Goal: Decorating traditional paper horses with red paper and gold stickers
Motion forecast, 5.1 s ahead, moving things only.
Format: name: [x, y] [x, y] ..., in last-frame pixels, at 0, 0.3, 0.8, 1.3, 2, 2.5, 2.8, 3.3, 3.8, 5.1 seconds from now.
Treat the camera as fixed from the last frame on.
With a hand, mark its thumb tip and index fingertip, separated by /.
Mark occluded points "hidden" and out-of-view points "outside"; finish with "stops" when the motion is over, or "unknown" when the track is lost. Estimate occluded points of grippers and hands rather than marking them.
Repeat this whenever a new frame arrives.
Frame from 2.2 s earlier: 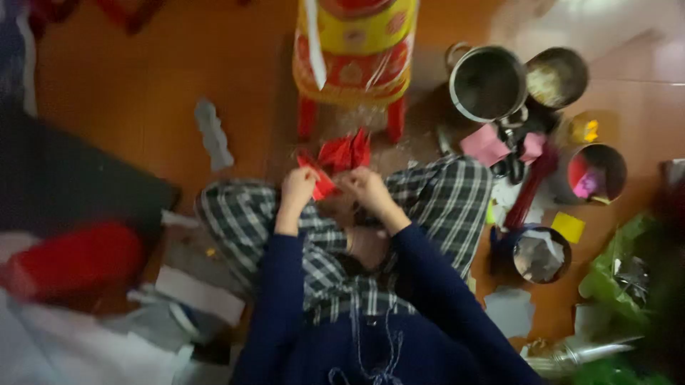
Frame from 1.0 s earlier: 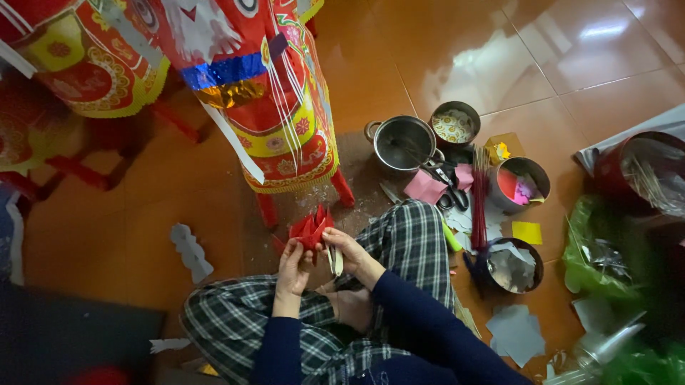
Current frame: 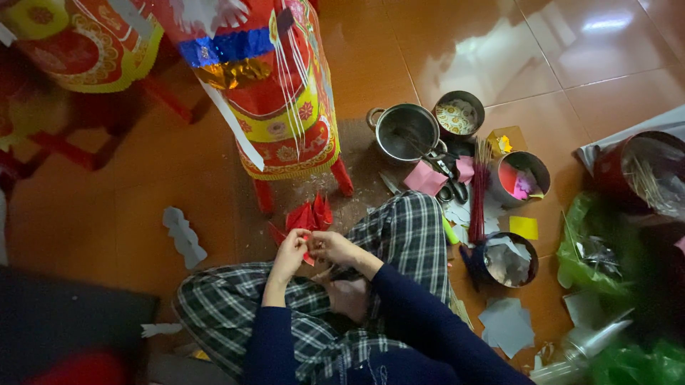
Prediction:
small white stapler: [324, 252] [324, 233] [323, 232] [326, 225] [314, 235] [323, 225] [337, 221] [327, 224] [328, 233] [331, 242]
folded red paper cone: [306, 248] [308, 226] [306, 225] [307, 223] [319, 227] [308, 223] [281, 240] hidden hidden hidden
folded red paper cone: hidden hidden hidden hidden hidden hidden [293, 221] [293, 231] [307, 227] [307, 224]
left hand: [306, 248]/[309, 234] [311, 236]/[296, 217] [310, 234]/[312, 239] [300, 230]/[302, 236] [307, 235]/[312, 225] [307, 245]/[309, 234] [269, 232]/[265, 230] [284, 236]/[270, 223] [307, 239]/[306, 231] [299, 227]/[302, 232]
right hand: [307, 257]/[310, 250] [314, 242]/[313, 235] [313, 236]/[310, 212] [323, 223]/[321, 223] [309, 234]/[311, 236] [316, 222]/[320, 224] [335, 210]/[329, 213] [320, 228]/[326, 225] [311, 234]/[309, 227] [320, 219]/[320, 219]

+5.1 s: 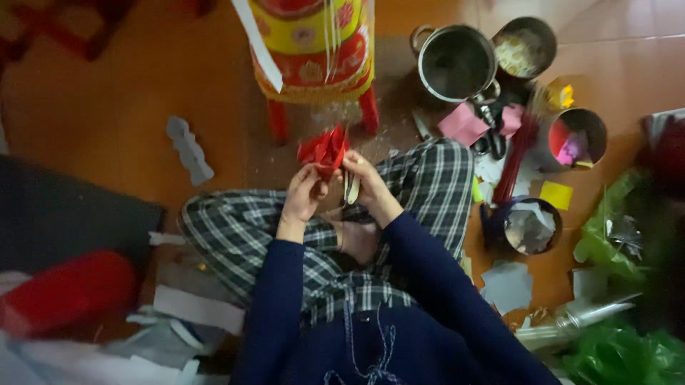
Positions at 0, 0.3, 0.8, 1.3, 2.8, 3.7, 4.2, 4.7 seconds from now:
small white stapler: [351, 186] [351, 188] [348, 182] hidden [337, 168] [341, 203] [562, 204] [537, 224]
folded red paper cone: [326, 163] [331, 174] [323, 181] [324, 182] [322, 164] [338, 175] [328, 171] [316, 177]
left hand: [317, 166]/[321, 171] [324, 172]/[327, 170] [320, 186]/[323, 165] [322, 184]/[329, 165] [316, 167]/[320, 169] [337, 181]/[337, 175] [327, 166]/[336, 169] [321, 176]/[324, 171]
right hand: [342, 159]/[342, 159] [333, 170]/[335, 167] [327, 181]/[329, 178] [325, 191]/[326, 187] [335, 173]/[338, 167] [327, 206]/[335, 184] [545, 194]/[555, 201] [531, 227]/[547, 232]

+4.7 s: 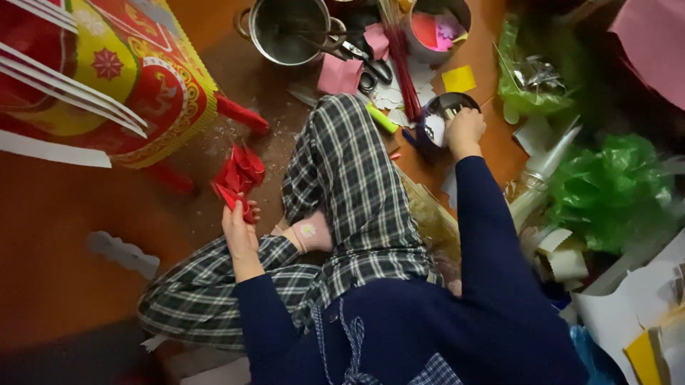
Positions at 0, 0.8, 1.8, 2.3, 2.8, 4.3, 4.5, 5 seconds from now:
folded red paper cone: [236, 203] [249, 197] [259, 192] [246, 189] [232, 193] [246, 207] [244, 224] [244, 244]
sheet of gold stickers: outside outside outside [267, 149] stops
left hand: [237, 200]/[239, 193] [251, 201]/[255, 196] [262, 191]/[261, 188] [247, 194]/[248, 189] [235, 199]/[238, 194] [245, 213]/[247, 211] [251, 219]/[256, 212] [256, 226]/[261, 225]
right hand: [450, 120]/[464, 116] [382, 81]/[380, 78] [400, 1]/outside [275, 180]/[271, 166] [274, 164]/[278, 162] [235, 187]/[216, 171] [243, 235]/[226, 231] [238, 257]/[236, 249]

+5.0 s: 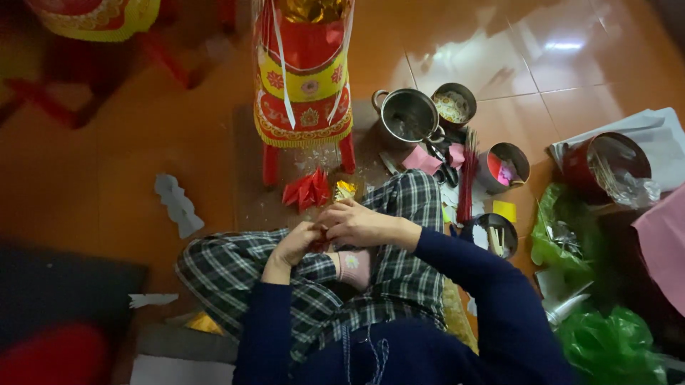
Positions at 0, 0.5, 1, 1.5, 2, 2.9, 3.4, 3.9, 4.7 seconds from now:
folded red paper cone: [320, 242] [318, 236] [286, 203] [300, 206] [303, 206] [306, 202] [317, 205] [322, 209] [324, 214]
left hand: [325, 236]/[330, 238] [318, 235]/[323, 233] [276, 213]/[283, 205] [291, 204]/[296, 202] [297, 204]/[302, 205] [317, 196]/[325, 197] [321, 213]/[324, 211] [327, 216]/[322, 204] [323, 214]/[324, 213]
right hand: [327, 245]/[327, 238] [331, 226]/[330, 224] [321, 198]/[314, 193] [353, 197]/[348, 191] [349, 197]/[348, 198] [328, 209]/[322, 192] [328, 208]/[330, 208] [333, 202]/[333, 200] [326, 205]/[336, 191]

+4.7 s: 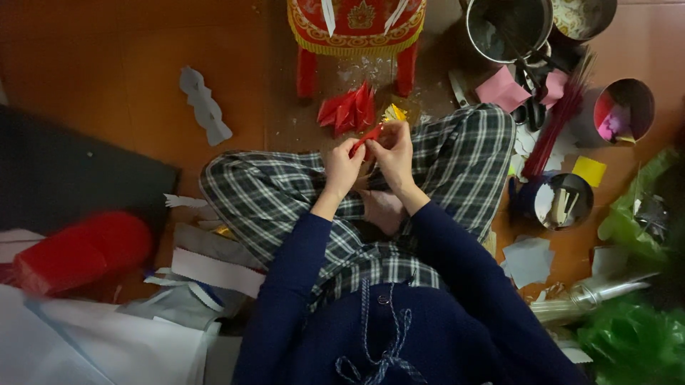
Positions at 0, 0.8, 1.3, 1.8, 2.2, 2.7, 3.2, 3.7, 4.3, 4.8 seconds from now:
folded red paper cone: [365, 142] [363, 152] [343, 162] stops
folded red paper cone: [326, 112] [326, 112] [334, 112] [341, 109] [338, 114] [330, 142] [328, 138] [350, 156] [352, 177] [357, 168]
left hand: [363, 147]/[365, 145] [360, 154]/[361, 149] [348, 136]/[340, 118] [349, 121]/[341, 108] [344, 120]/[337, 113] [322, 145]/[322, 134] [327, 144]/[335, 139] [349, 155]/[353, 156] [357, 172]/[362, 165] [356, 171]/[358, 161]
right hand: [368, 139]/[383, 123] [378, 135]/[398, 112] [457, 57]/[470, 43] [453, 47]/[467, 36] [452, 52]/[467, 29] [465, 75]/[479, 63] [455, 64]/[475, 56] [390, 140]/[392, 121] [366, 195]/[365, 189] [388, 179]/[386, 178]

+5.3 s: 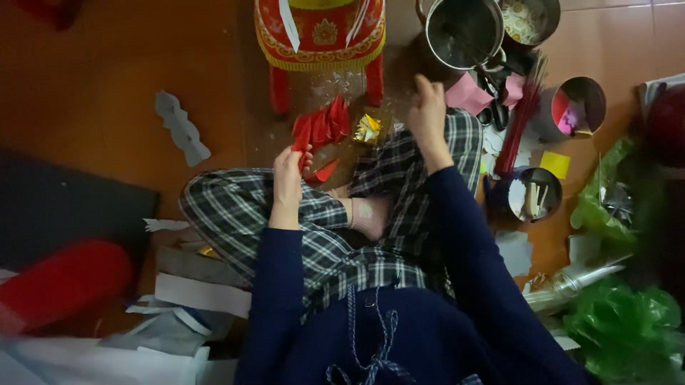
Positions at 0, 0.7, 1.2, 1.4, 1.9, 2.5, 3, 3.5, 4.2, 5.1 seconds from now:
folded red paper cone: [303, 137] [309, 136] [312, 140] [315, 140] [332, 142] [341, 143] [338, 143] [341, 146] [340, 147] [343, 169]
left hand: [302, 149]/[310, 146] [307, 149]/[315, 143] [311, 153]/[318, 147] [313, 152]/[319, 146] [340, 152]/[334, 139] [348, 152]/[344, 143] [339, 150]/[340, 149] [339, 152]/[342, 153] [339, 151]/[341, 149] [338, 172]/[339, 166]
right hand: [418, 101]/[417, 75] [375, 135]/[375, 129] [366, 134]/[365, 129] [368, 124]/[369, 121] [355, 136]/[360, 135] [343, 138]/[345, 133] [339, 145]/[340, 141] [344, 142]/[345, 145] [346, 138]/[346, 141] [369, 119]/[365, 120]

